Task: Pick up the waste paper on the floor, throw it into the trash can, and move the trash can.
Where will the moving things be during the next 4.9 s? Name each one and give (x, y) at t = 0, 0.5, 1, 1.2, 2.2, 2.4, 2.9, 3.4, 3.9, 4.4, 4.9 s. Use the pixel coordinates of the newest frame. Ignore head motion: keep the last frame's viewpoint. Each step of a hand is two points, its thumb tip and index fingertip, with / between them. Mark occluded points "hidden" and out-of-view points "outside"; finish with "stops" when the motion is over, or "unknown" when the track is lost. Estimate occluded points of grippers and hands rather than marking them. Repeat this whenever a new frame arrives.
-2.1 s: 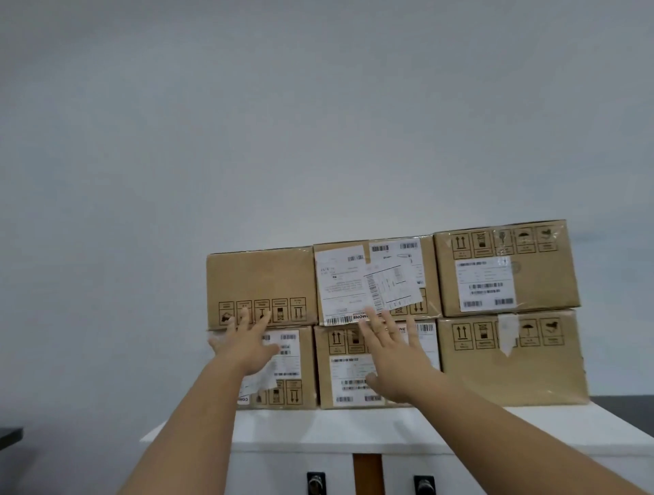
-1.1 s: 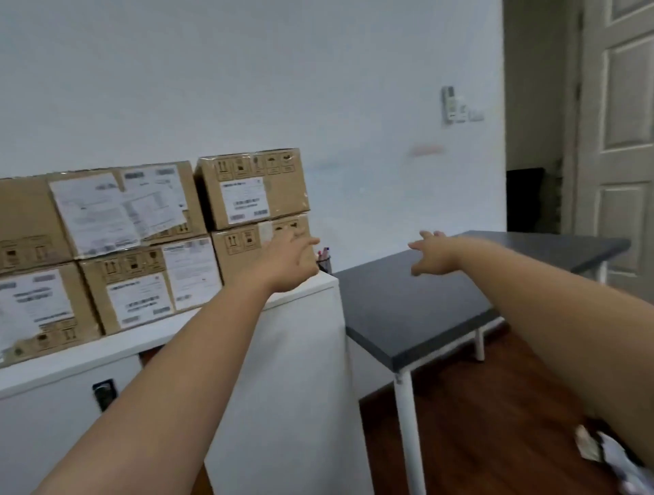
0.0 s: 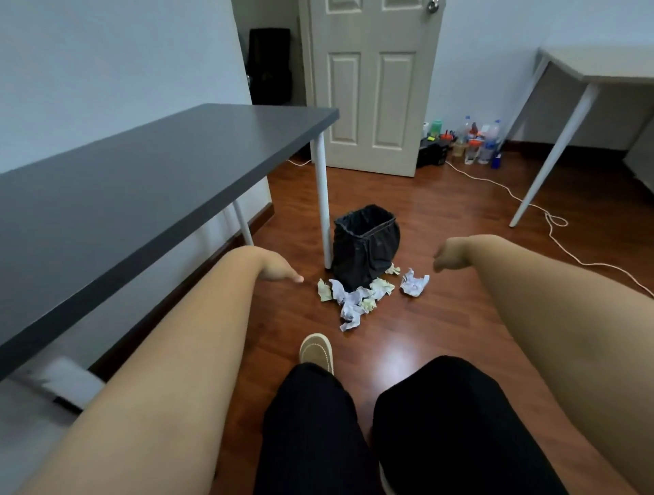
crumpled white paper: (350, 316) (350, 316) (350, 316) (350, 316) (350, 316) (353, 317) (352, 322) (365, 263) (364, 216) hidden hidden
crumpled white paper: (359, 295) (359, 295) (359, 295) (359, 295) (359, 295) (358, 294) (362, 302) (389, 209) (370, 196) (371, 215) (371, 215)
left hand: (302, 278)/(286, 269) (331, 249)/(317, 244) (351, 248)/(344, 249) (350, 259)/(344, 260) (362, 303)/(358, 311) (363, 307)/(352, 324) (359, 319)/(357, 323) (353, 254)/(359, 255) (366, 210)/(362, 208) (344, 270)/(341, 270) (343, 280)/(324, 271)
right hand: (434, 269)/(442, 260) (429, 260)/(431, 261) (422, 251)/(424, 253) (409, 253)/(410, 258) (371, 294)/(369, 290) (363, 294)/(368, 285) (372, 297)/(373, 297) (396, 210)/(397, 212) (391, 214)/(388, 210) (404, 241)/(402, 242) (406, 283)/(403, 279)

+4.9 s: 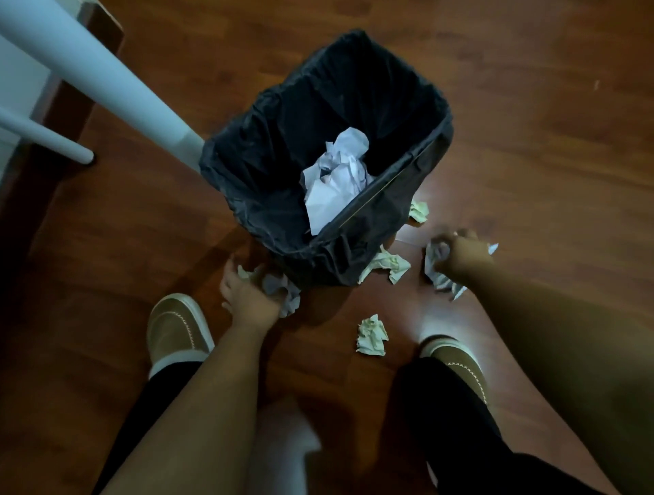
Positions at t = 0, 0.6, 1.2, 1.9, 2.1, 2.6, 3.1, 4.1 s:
crumpled white paper with colored marks: (450, 267) (458, 288) (356, 81) (343, 135) stops
small crumpled white paper: (283, 294) (315, 304) (269, 317) (299, 180) (274, 195) stops
pale yellow paper scrap: (246, 274) (246, 274) (246, 274) (246, 274) (246, 274) (279, 287) (329, 344) (384, 361)
small pale yellow paper wad: (418, 211) (418, 211) (418, 211) (418, 211) (418, 211) (411, 235) (394, 242) (420, 248)
long crumpled pale yellow paper: (385, 265) (385, 265) (385, 265) (385, 265) (385, 265) (385, 265) (377, 268) (417, 278)
crumpled pale yellow paper ball: (372, 336) (372, 336) (372, 336) (372, 336) (372, 336) (372, 336) (372, 336) (374, 355)
left hand: (287, 285)/(241, 259) (299, 302)/(294, 300) (244, 322)/(240, 331) (279, 192)/(254, 165) (256, 276)/(238, 263) (274, 305)/(279, 289) (310, 351)/(318, 354) (367, 365)/(375, 339)
right hand: (439, 261)/(433, 239) (480, 266)/(468, 267) (442, 60)/(436, 21) (435, 233)/(429, 228) (414, 230)/(405, 217) (410, 261)/(411, 255) (393, 262)/(395, 259) (432, 267)/(438, 268)

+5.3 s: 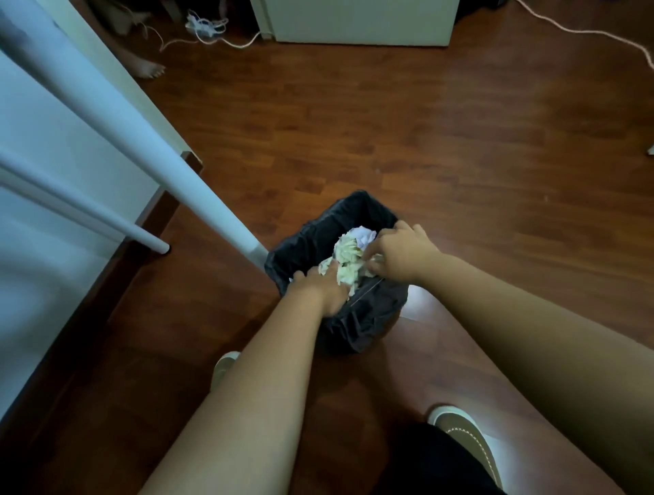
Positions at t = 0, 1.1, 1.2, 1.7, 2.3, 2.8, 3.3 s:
black lined trash can: (342, 274) outside outside hidden hidden outside outside
small pale yellow paper wad: (348, 248) outside stops
long crumpled pale yellow paper: (350, 272) outside stops
crumpled pale yellow paper ball: (329, 267) outside stops
left hand: (345, 280)/(333, 258) outside outside unknown
right hand: (368, 259)/(361, 256) (415, 486)/outside outside unknown

